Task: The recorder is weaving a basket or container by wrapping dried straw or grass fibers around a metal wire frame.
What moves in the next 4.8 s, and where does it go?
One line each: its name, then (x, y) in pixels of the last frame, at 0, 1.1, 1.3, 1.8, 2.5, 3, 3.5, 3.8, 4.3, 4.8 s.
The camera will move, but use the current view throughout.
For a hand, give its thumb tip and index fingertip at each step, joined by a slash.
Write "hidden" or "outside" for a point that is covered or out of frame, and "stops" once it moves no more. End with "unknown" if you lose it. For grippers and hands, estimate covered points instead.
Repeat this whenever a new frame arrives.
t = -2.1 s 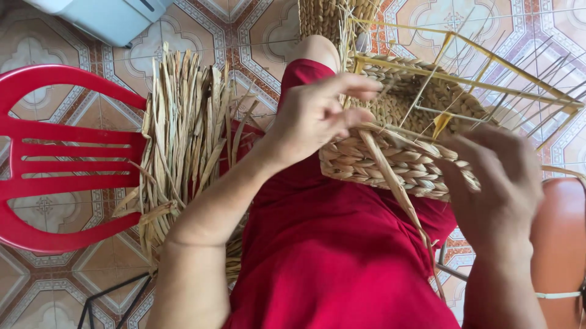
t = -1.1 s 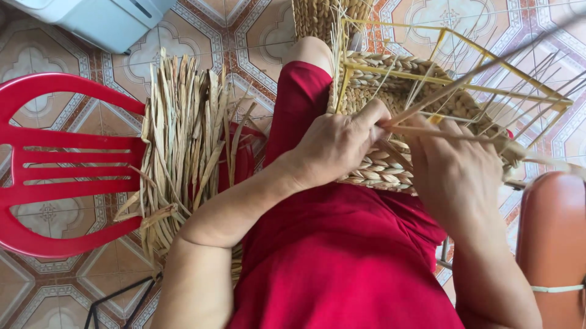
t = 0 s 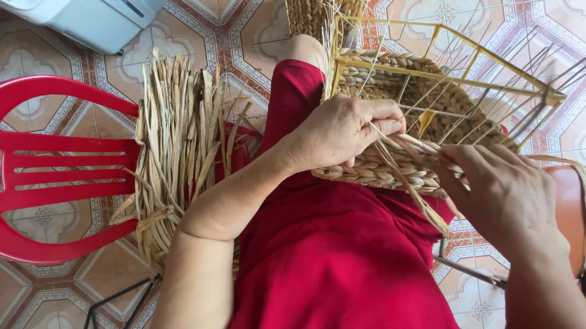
left hand: (402, 125)/(406, 128) (398, 119)/(396, 105) (408, 147)/(405, 129) (391, 141)/(394, 123) (415, 127)/(417, 123) (408, 141)/(394, 119) (420, 147)/(426, 128) (421, 155)/(412, 145) (411, 142)/(401, 139) (416, 137)/(408, 134)
right hand: (437, 172)/(449, 156) (411, 182)/(415, 175) (446, 153)/(450, 145) (418, 126)/(423, 121) (432, 152)/(440, 143) (398, 186)/(419, 174) (496, 175)/(493, 162) (466, 165)/(490, 170) (440, 142)/(434, 130) (435, 128)/(436, 107)

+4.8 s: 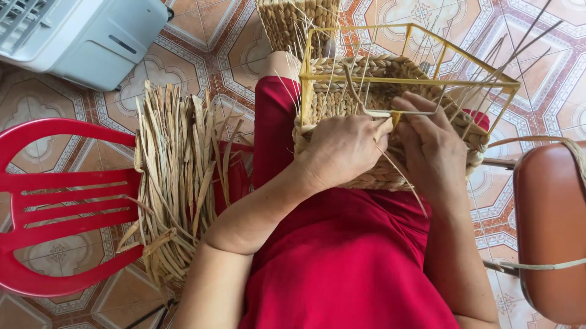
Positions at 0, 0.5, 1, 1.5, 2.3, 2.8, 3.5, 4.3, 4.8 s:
left hand: (388, 134)/(382, 131) (324, 142)/(321, 133) (326, 144)/(327, 128) (327, 136)/(333, 122) (331, 153)/(329, 129) (332, 185)/(345, 118) (310, 187)/(309, 125) (404, 140)/(414, 132) (400, 146)/(401, 137)
right hand: (404, 122)/(401, 103) (439, 135)/(436, 111) (489, 128)/(484, 127) (552, 156)/(537, 165) (460, 158)/(462, 157) (459, 158)/(463, 157) (464, 155)/(467, 156) (443, 164)/(452, 155) (419, 143)/(416, 133)

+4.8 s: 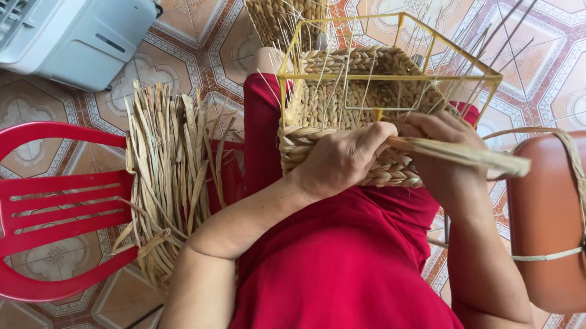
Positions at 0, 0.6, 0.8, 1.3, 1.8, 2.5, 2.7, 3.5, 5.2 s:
partly woven basket on yellow wire frame: (377, 105) (371, 107) (377, 105) (378, 101) (379, 99) (384, 101) (378, 104) (377, 106) (393, 105)
left hand: (388, 143)/(388, 134) (380, 143)/(381, 135) (394, 129)/(392, 128) (394, 133)/(390, 124) (393, 133)/(400, 124) (405, 123)/(398, 114) (417, 142)/(411, 130) (421, 136)/(425, 128) (153, 154)/(144, 152)
right hand: (408, 139)/(405, 128) (460, 139)/(460, 141) (458, 155)/(439, 149) (395, 144)/(405, 132) (412, 147)/(425, 122) (405, 183)/(425, 170) (449, 156)/(454, 156) (448, 146)/(479, 137) (501, 160)/(495, 154)

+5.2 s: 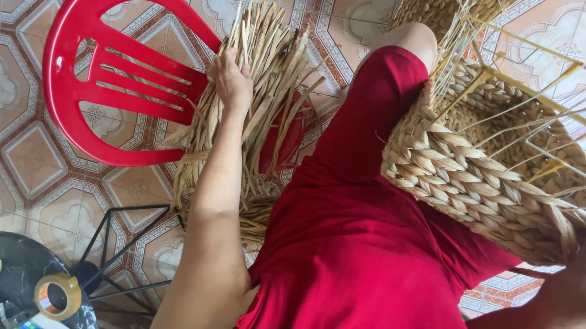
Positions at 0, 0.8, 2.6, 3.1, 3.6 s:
long dried straw strand: hidden hidden (236, 38) (216, 34) (227, 18)
left hand: (245, 64)/(240, 58) (245, 52)/(250, 54) (240, 51)/(236, 53) (224, 33)/(222, 37) (236, 25)/(236, 27)
right hand: (575, 263)/(569, 254) (568, 242)/(577, 242) unknown

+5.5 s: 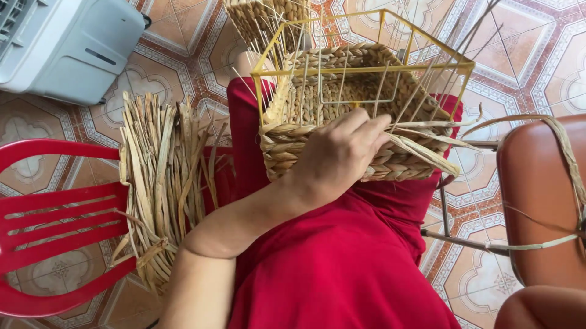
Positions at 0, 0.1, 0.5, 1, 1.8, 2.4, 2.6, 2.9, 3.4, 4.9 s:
long dried straw strand: hidden hidden (519, 162) (503, 162) (485, 90) (471, 121) (462, 129) (451, 134) (434, 146) (449, 133)
left hand: (391, 141)/(390, 121) (397, 132)/(396, 111) (387, 138)/(386, 132) (391, 131)/(386, 125) (409, 132)/(401, 122) (408, 127)/(402, 126) (416, 131)/(417, 125) (412, 120)/(409, 116) (419, 117)/(414, 109) (442, 127)/(435, 123)

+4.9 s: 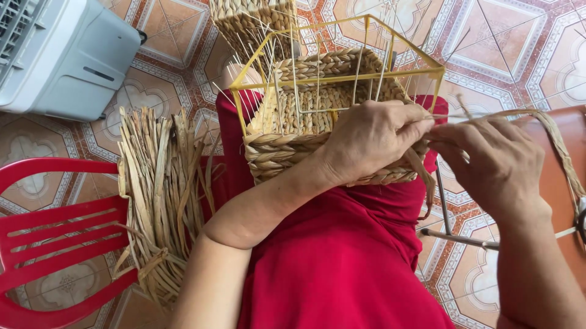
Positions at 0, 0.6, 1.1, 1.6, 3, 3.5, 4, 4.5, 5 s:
long dried straw strand: (438, 135) (443, 171) (437, 101) (456, 166) (501, 216) (411, 224) (399, 198) (401, 196) (395, 196)
left hand: (430, 129)/(424, 126) (415, 134)/(426, 91) (426, 166)/(418, 149) (421, 121)/(410, 118) (449, 148)/(448, 122) (431, 130)/(438, 119) (431, 137)/(438, 114) (425, 111)/(421, 100) (424, 109)/(411, 96)
right hand: (435, 144)/(443, 131) (455, 191)/(469, 171) (434, 113)/(440, 106) (434, 97)/(436, 67) unknown

